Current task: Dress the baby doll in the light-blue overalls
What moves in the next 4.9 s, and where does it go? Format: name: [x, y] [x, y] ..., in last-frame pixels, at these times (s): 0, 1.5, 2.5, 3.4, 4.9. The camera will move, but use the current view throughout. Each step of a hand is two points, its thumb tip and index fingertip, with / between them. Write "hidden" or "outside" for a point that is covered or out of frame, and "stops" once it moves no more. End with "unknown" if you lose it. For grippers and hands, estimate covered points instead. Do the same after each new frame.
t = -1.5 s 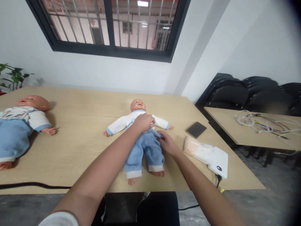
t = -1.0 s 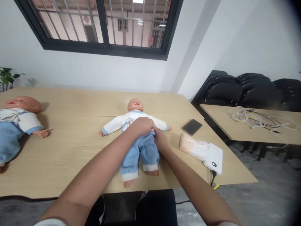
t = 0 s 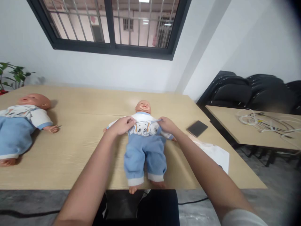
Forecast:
light-blue overalls: [145, 149] [142, 151] [142, 150] [141, 150] [138, 153]
left hand: [136, 121]/[135, 125] [121, 128]/[121, 127] [131, 120]/[132, 118] [136, 119]/[135, 119] unknown
right hand: [159, 121]/[158, 124] [132, 122]/[127, 123] [133, 121]/[132, 120] [134, 118]/[139, 121] [156, 141]/[157, 140]

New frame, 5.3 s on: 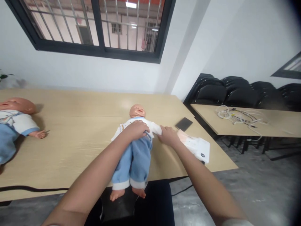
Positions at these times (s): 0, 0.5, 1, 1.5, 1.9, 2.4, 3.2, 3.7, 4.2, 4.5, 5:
baby doll in white shirt: [135, 133] [136, 134] [134, 135] [135, 137] [136, 137] [136, 138] [139, 140] [140, 140] stops
light-blue overalls: [133, 152] [134, 152] [133, 155] [133, 156] [134, 157] [134, 158] [142, 161] [144, 160] [145, 161] stops
left hand: [146, 134]/[150, 133] [151, 138]/[155, 141] [151, 134]/[155, 136] [151, 138]/[157, 135] [152, 134]/[156, 133] [151, 130]/[151, 132] [153, 128]/[150, 131] [152, 128]/[151, 127] [151, 127]/[149, 126] [149, 127]/[149, 125] [147, 125]/[148, 124]
right hand: [160, 134]/[161, 128] [154, 120]/[149, 125] [151, 127]/[147, 129] [152, 132]/[150, 134] [152, 142]/[151, 145] [157, 140]/[156, 141] [152, 139]/[155, 145] [159, 139]/[166, 144] [153, 138]/[157, 135] [158, 142]/[159, 136] [166, 139]/[162, 135]

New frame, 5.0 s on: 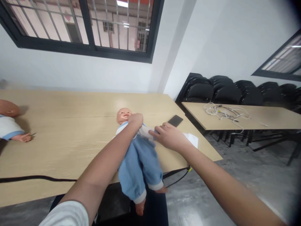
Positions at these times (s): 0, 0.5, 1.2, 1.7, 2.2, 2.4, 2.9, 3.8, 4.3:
right hand: [156, 136]/[152, 132] [160, 140]/[158, 138] [145, 127]/[145, 129] [148, 126]/[148, 127] [152, 133]/[148, 133] [152, 131]/[150, 131] [147, 127]/[146, 127] [127, 139]/[127, 132] [128, 150]/[122, 147]

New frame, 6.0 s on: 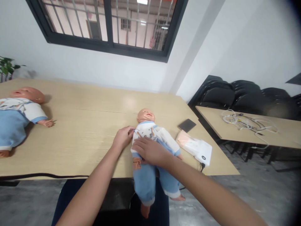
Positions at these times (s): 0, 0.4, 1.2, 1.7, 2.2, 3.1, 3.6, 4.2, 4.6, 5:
baby doll in white shirt: [148, 141] [145, 139] [144, 139] [140, 138] [139, 139] [136, 135] [135, 135] [136, 134] [135, 136] [133, 138]
light-blue overalls: [152, 164] [147, 162] [146, 159] [139, 156] [140, 159] [134, 154] [135, 155] [135, 154] [133, 156] [131, 157]
left hand: [134, 131]/[136, 130] [135, 124]/[137, 123] [132, 128]/[132, 129] [131, 127]/[132, 127] [155, 141]/[159, 136] [148, 137]/[149, 138] [149, 138]/[149, 139] [150, 137]/[151, 138] [142, 127]/[142, 124] [124, 127]/[124, 127]
right hand: [137, 158]/[132, 150] [134, 156]/[129, 148] [144, 136]/[142, 128] [154, 127]/[148, 126] [153, 127]/[150, 128] [150, 120]/[148, 123] [149, 124]/[148, 127] [150, 125]/[150, 128] [151, 129]/[151, 128] [151, 128]/[151, 128]

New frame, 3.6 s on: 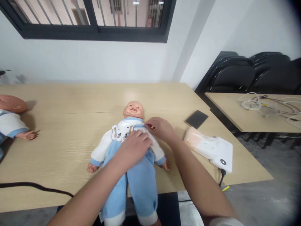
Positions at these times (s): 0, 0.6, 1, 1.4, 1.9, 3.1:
baby doll in white shirt: [131, 142] [131, 142] [130, 144] [129, 145] [130, 144] [142, 140]
light-blue overalls: [131, 169] [130, 171] [129, 171] [127, 171] [129, 170] [149, 163]
left hand: [148, 145]/[149, 145] [149, 145]/[151, 145] [138, 130]/[138, 127] [115, 132]/[117, 132] [117, 132]/[117, 133] [124, 134]/[122, 130]
right hand: [147, 125]/[147, 129] [148, 128]/[149, 130] [150, 132]/[151, 130] [151, 131]/[150, 129] [150, 147]/[150, 150] [129, 131]/[125, 129]

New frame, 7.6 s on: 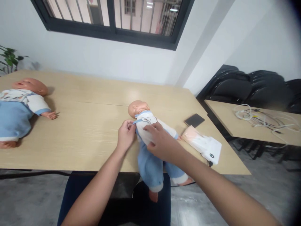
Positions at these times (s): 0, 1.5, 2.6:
light-blue overalls: [156, 157] [157, 154] [147, 148]
right hand: [152, 142]/[143, 129] [162, 153]/[158, 135] [142, 151]/[140, 140]

